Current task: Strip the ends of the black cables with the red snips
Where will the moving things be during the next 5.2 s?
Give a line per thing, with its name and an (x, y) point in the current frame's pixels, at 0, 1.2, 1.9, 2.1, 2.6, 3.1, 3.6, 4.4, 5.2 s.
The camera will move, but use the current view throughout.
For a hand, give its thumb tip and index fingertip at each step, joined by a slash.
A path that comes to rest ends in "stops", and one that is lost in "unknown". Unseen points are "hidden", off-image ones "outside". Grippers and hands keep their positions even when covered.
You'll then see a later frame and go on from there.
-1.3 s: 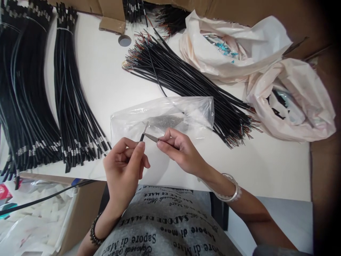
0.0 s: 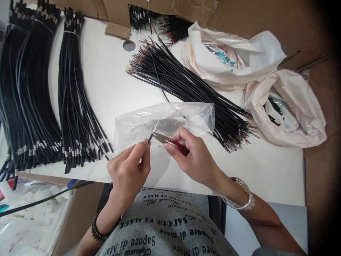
red snips: (172, 143) (170, 143) (170, 142) (169, 139) (166, 140) (169, 134) (181, 128) (160, 172) (164, 169)
black cable: (150, 139) (151, 139) (153, 138) (153, 137) (152, 140) (153, 138) (121, 150) (133, 169) (139, 167)
left hand: (148, 145)/(148, 147) (148, 143)/(145, 153) (149, 143)/(147, 152) (149, 142)/(146, 152) (148, 145)/(147, 154) (149, 142)/(147, 151) (119, 157)/(127, 161) (130, 173)/(139, 186) (136, 172)/(141, 180)
right hand: (164, 144)/(175, 148) (162, 144)/(173, 147) (162, 143)/(175, 146) (166, 140)/(177, 145) (163, 142)/(174, 145) (166, 134)/(175, 136) (184, 133)/(187, 128) (164, 181)/(169, 166) (169, 173)/(173, 164)

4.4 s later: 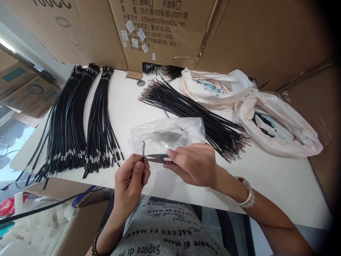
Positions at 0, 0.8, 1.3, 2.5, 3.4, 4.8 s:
red snips: (161, 159) (164, 158) (164, 158) (172, 146) (179, 142) (161, 189)
black cable: (143, 159) (147, 160) (148, 160) (155, 149) (147, 152) (139, 187)
left hand: (141, 160)/(146, 173) (144, 162)/(148, 171) (145, 163)/(149, 171) (154, 150)/(156, 163) (143, 155)/(149, 161) (138, 183)/(149, 181)
right hand: (163, 162)/(168, 157) (167, 158)/(171, 157) (167, 161)/(169, 156) (168, 151)/(174, 151) (181, 146)/(182, 144) (162, 199)/(173, 193)

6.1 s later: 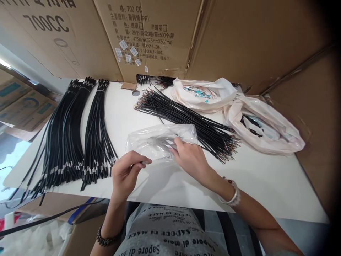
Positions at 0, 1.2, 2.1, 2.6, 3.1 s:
red snips: (173, 146) (156, 165) (151, 180) (149, 181) (166, 155)
black cable: (143, 164) (144, 161) (137, 176) (136, 176) (151, 153)
left hand: (143, 161)/(149, 162) (144, 162)/(149, 160) (139, 175)/(145, 172) (137, 177)/(143, 174) (151, 156)/(154, 156)
right hand: (172, 150)/(174, 150) (158, 171)/(160, 161) (154, 184)/(154, 174) (152, 185)/(151, 176) (163, 159)/(165, 159)

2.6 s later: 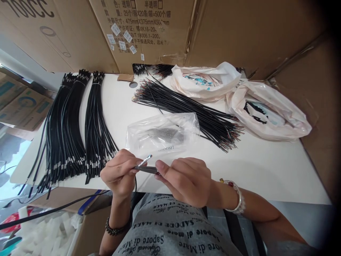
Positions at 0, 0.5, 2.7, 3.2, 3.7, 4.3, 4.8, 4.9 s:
red snips: (151, 170) (167, 145) (150, 195) (242, 214) outside (154, 254) (154, 194) (161, 192)
black cable: (137, 166) (152, 144) hidden hidden hidden hidden hidden hidden
black cable: hidden hidden hidden hidden (183, 228) (208, 202) (204, 186) (203, 183)
left hand: (138, 166)/(144, 164) (152, 146)/(156, 147) unknown
right hand: (155, 174)/(153, 165) (164, 149)/(167, 149) (149, 205)/(125, 180) unknown

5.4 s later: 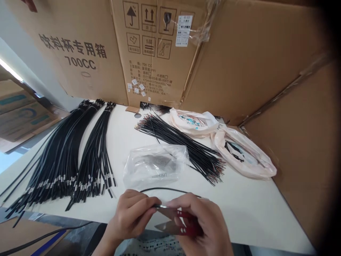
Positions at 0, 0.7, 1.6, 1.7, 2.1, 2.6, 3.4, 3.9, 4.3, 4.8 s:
red snips: (180, 222) (167, 203) (166, 215) (166, 217) (165, 221) (164, 209) (161, 158) (161, 155) (186, 164) (213, 207)
black cable: (164, 188) (151, 182) (161, 175) (161, 175) (164, 178) (160, 183) (181, 204) (179, 202) (169, 190) (178, 200)
left hand: (153, 208)/(160, 205) (167, 227)/(169, 224) (147, 222)/(156, 216) (148, 222)/(157, 217) (148, 227)/(157, 223) (147, 209)/(156, 214) (153, 153)/(155, 163) (153, 155)/(154, 160) (144, 154)/(145, 159) (149, 166)/(149, 174)
right hand: (169, 218)/(167, 213) (164, 212)/(171, 211) (165, 224)/(171, 220) (166, 225)/(172, 221) (166, 232)/(177, 224) (164, 213)/(178, 212) (157, 153)/(161, 159) (156, 155)/(166, 160) (179, 179)/(182, 176) (211, 203)/(197, 197)

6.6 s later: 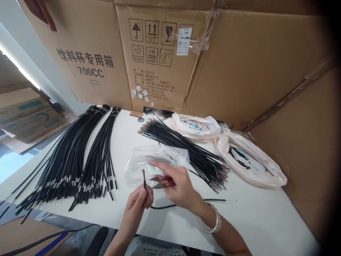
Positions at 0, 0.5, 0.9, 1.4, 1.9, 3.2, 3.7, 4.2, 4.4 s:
red snips: (163, 182) (164, 188) (157, 185) (162, 175) (157, 184) (166, 176) (160, 193) (165, 205) (166, 193)
black cable: (170, 206) (167, 205) (166, 205) (170, 205) (167, 206) (178, 203) (166, 207) (216, 206) (174, 205)
left hand: (143, 187)/(148, 202) (147, 185)/(148, 199) (149, 184)/(149, 200) (146, 183)/(151, 197) (146, 184)/(149, 193) (146, 188)/(151, 204) (151, 191)/(151, 205) (155, 194)/(154, 206) (153, 194)/(152, 206)
right hand: (160, 178)/(149, 164) (160, 179)/(151, 173) (157, 176)/(148, 159) (158, 170)/(151, 158) (154, 182)/(141, 161) (161, 178)/(154, 179) (159, 182)/(155, 184) (165, 191)/(155, 195) (164, 184)/(156, 191)

